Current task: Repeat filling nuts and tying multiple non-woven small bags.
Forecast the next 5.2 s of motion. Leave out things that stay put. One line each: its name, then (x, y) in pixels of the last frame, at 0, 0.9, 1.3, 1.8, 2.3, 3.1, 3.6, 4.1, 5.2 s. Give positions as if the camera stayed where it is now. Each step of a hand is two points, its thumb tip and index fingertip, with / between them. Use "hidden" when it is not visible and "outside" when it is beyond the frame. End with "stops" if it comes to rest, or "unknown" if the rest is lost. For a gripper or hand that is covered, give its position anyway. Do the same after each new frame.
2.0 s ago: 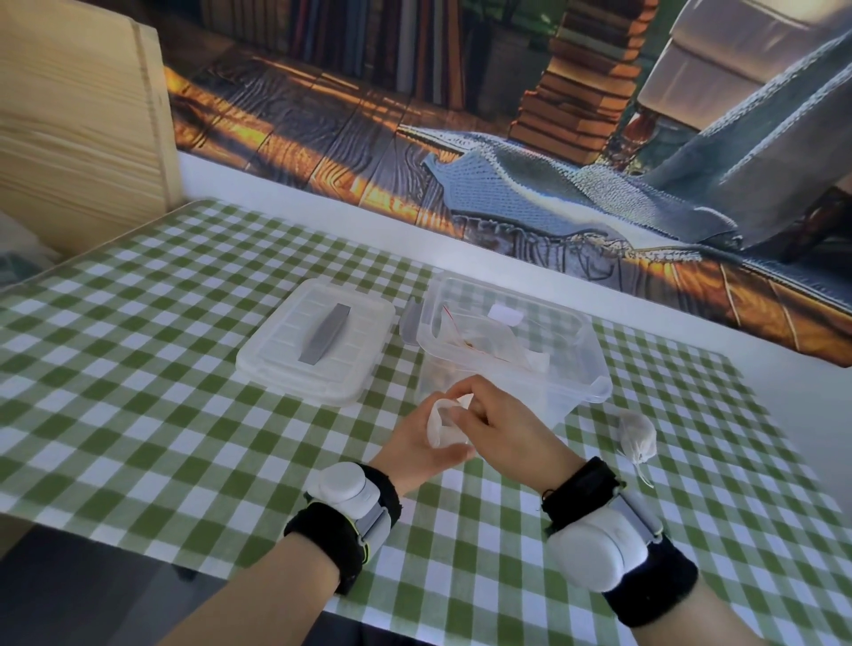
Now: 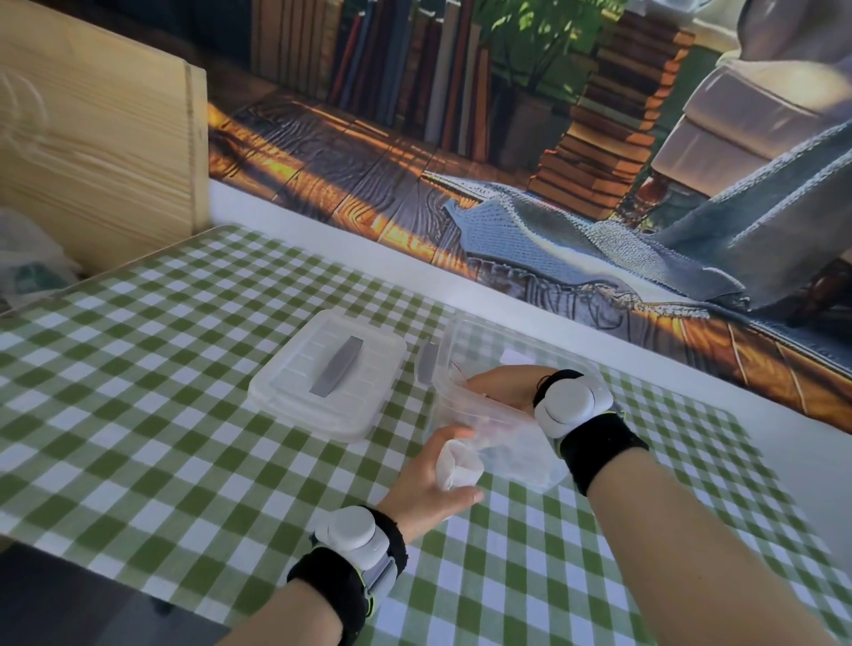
small white non-woven drawstring bag: (458, 465) (458, 464) (458, 464) (460, 468) (463, 471) (464, 473) stops
left hand: (482, 488)/(475, 433) (480, 489)/(473, 436) (482, 489)/(476, 434) (487, 495)/(480, 442) (477, 497)/(480, 448) (468, 494)/(483, 451) (489, 517)/(491, 460) (473, 505)/(487, 460) (485, 512)/(487, 465)
right hand: (456, 384)/(465, 399) (464, 400)/(458, 405) (470, 393)/(456, 402) (495, 372)/(487, 374) (478, 449)/(455, 431) (485, 439)/(476, 443) (479, 450)/(481, 458) (490, 464)/(487, 455) (513, 417)/(507, 404)

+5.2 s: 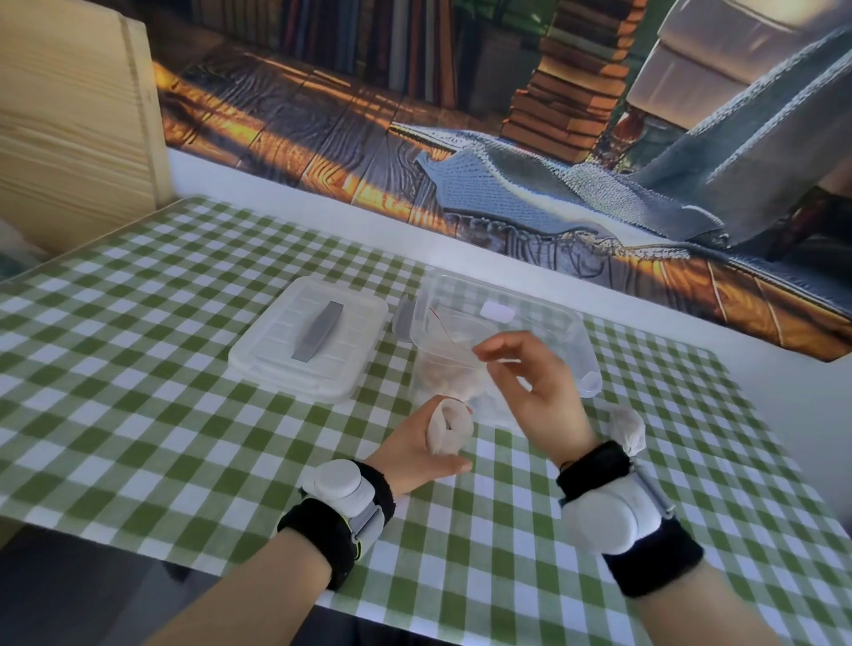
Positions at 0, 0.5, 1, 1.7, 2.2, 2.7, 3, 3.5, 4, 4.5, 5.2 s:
handful of small pale nuts: hidden hidden hidden hidden hidden (494, 349) hidden hidden hidden (467, 396) (480, 416)
right hand: (490, 362)/(482, 349) (460, 330)/(464, 352) (438, 309)/(442, 339) (439, 351)/(443, 357) (438, 332)/(439, 351) (479, 319)/(463, 335) (454, 379)/(447, 386) (447, 389)/(440, 396) (442, 407)/(443, 394) (441, 402)/(441, 396) (468, 399)/(469, 412)

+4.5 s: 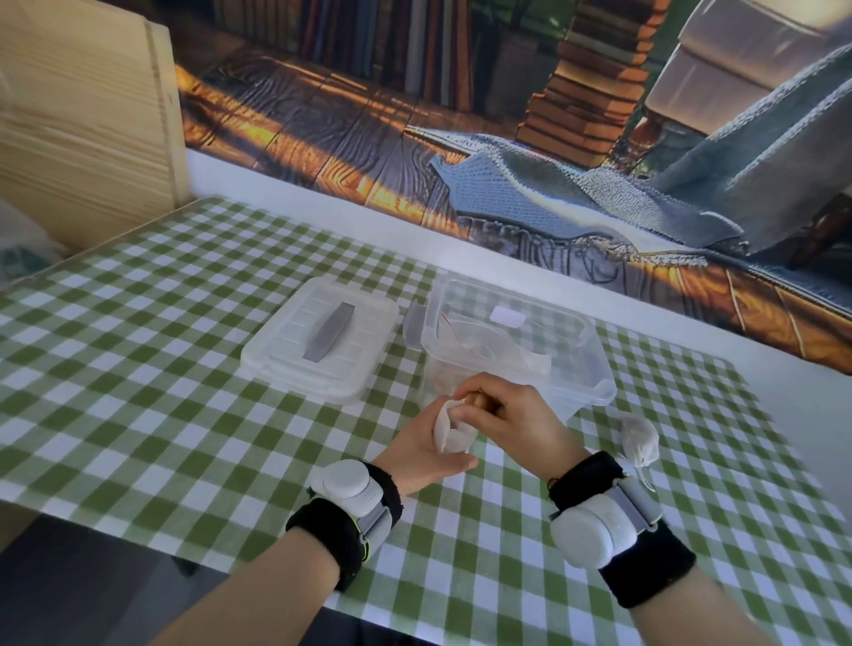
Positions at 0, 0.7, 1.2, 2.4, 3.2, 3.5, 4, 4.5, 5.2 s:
handful of small pale nuts: (477, 401) (490, 421) (492, 406) (455, 428) stops
left hand: (475, 456)/(476, 409) (466, 457)/(471, 421) (473, 458)/(478, 408) (470, 456)/(472, 418) (485, 468)/(471, 433) (488, 468)/(470, 424) (487, 466)/(472, 426) stops
right hand: (450, 406)/(451, 400) (478, 403)/(478, 417) (484, 415)/(452, 396) (476, 430)/(450, 422) (479, 429)/(446, 417) (519, 338)/(485, 339) (464, 354)/(475, 357) (468, 356)/(466, 364) (477, 366)/(462, 379)

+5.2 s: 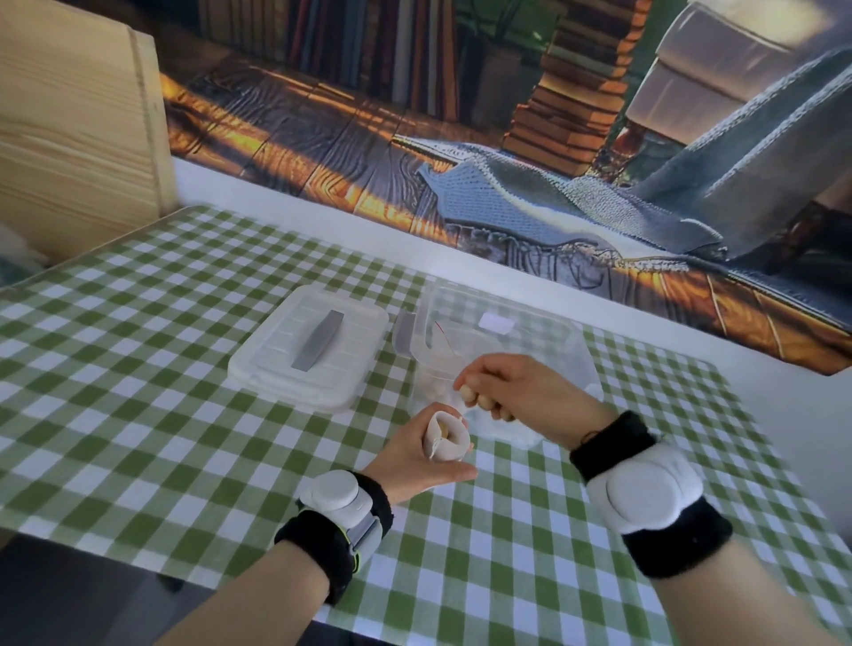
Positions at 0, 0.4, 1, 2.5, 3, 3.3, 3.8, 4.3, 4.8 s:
left hand: (479, 471)/(469, 433) (477, 473)/(466, 427) (477, 470)/(468, 421) (470, 464)/(462, 433) (464, 463)/(464, 427) (471, 471)/(466, 430) (463, 467)/(466, 429) (471, 472)/(473, 424) (466, 442)/(471, 430)
right hand: (466, 374)/(452, 387) (469, 395)/(451, 409) (444, 400)/(444, 406) (471, 332)/(450, 329) (461, 420)/(453, 418) (467, 408)/(462, 417) (463, 420)/(461, 428) (468, 416)/(457, 420) (479, 414)/(470, 416)

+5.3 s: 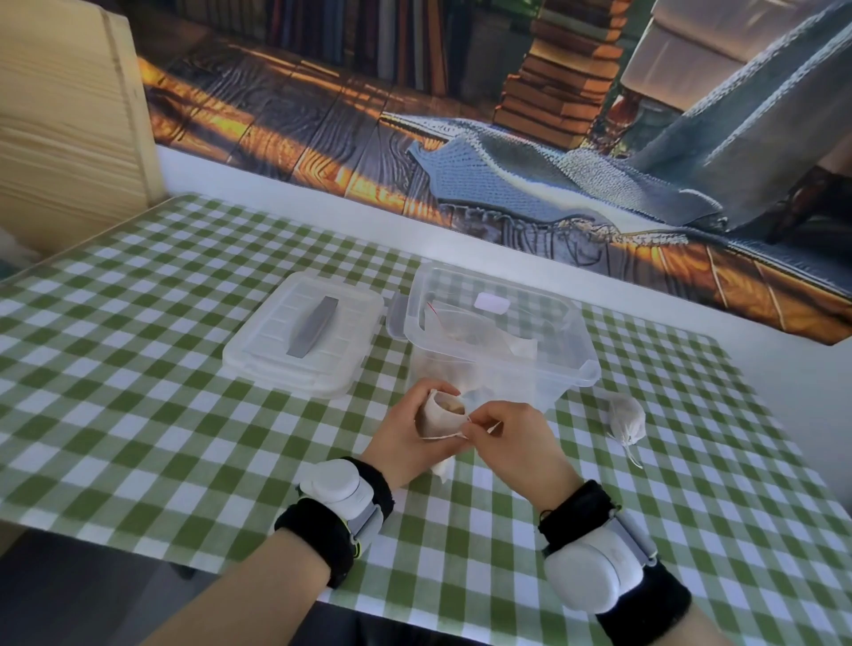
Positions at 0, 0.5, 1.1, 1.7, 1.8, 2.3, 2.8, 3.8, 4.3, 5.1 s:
small white non-woven drawstring bag: (442, 422) (441, 426) (464, 437) (488, 476) (504, 484) (528, 483) (643, 489) (665, 423) hidden hidden
small white non-woven drawstring bag: hidden hidden hidden hidden hidden (516, 353) (516, 353) (516, 353) (516, 353) (510, 322)
left hand: (474, 438)/(458, 395) (462, 430)/(458, 409) (471, 415)/(481, 406) (497, 426)/(500, 453) (506, 436)/(513, 462) (536, 470)/(534, 446) (603, 445)/(602, 463) (534, 449)/(535, 458) (531, 426)/(528, 433) (468, 418)/(473, 423)
right hand: (461, 420)/(459, 432) (460, 407)/(454, 413) (482, 390)/(472, 396) (502, 395)/(497, 400) (501, 397)/(497, 400) (595, 453)/(590, 442) (636, 499)/(650, 479) (647, 436)/(668, 437) (627, 323)/(612, 316) (537, 312)/(546, 323)

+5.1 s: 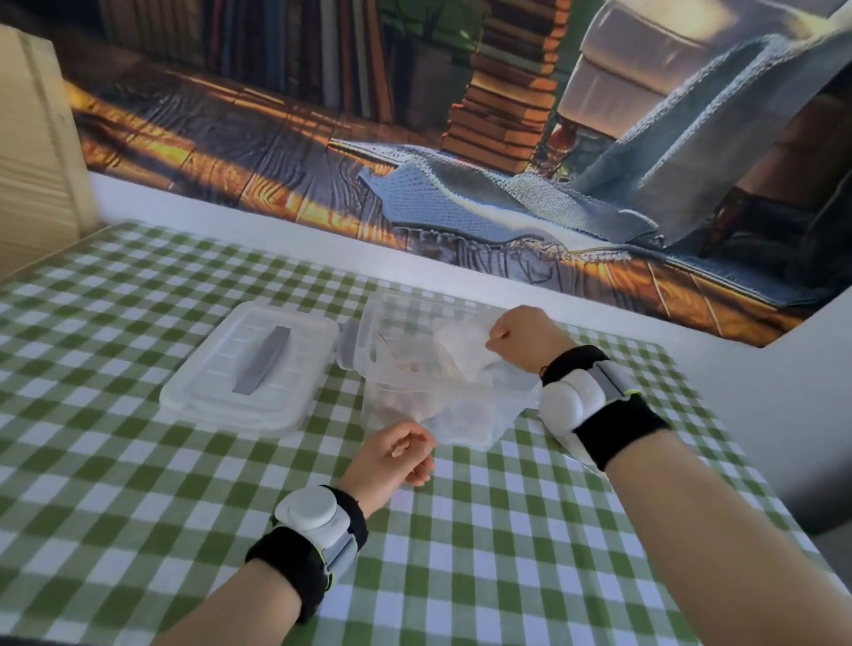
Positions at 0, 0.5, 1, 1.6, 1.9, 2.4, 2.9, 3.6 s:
small white non-woven drawstring bag: (465, 346) (480, 458) (438, 479) (426, 486) (443, 475) (437, 468) (425, 461) (409, 472)
left hand: (427, 447)/(432, 453) (428, 432)/(444, 462) (405, 472)/(405, 471) (409, 458)/(405, 475) (392, 445)/(388, 449) (446, 469)/(435, 466) (466, 500)/(451, 454) (447, 493)/(429, 450)
right hand: (490, 336)/(501, 345) (500, 452)/(507, 457) (463, 469)/(470, 458) (401, 507)/(412, 447) (429, 491)/(437, 454) (419, 487)/(427, 451) (429, 473)/(409, 471) (451, 470)/(404, 461)

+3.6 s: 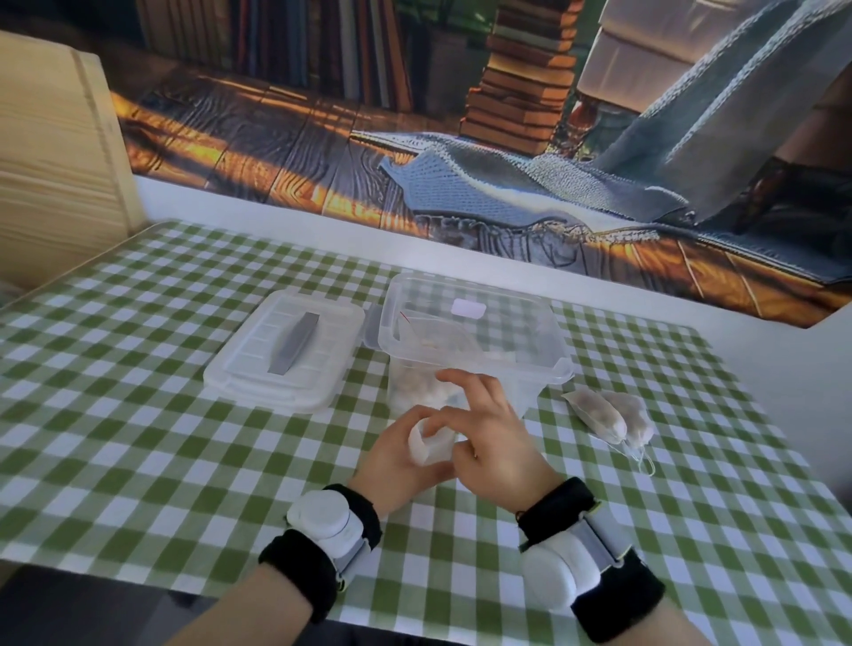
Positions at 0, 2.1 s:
small white non-woven drawstring bag: (431, 442) (414, 418)
left hand: (468, 464)/(450, 423) (444, 439)/(429, 388)
right hand: (471, 439)/(427, 432) (415, 347)/(415, 356)

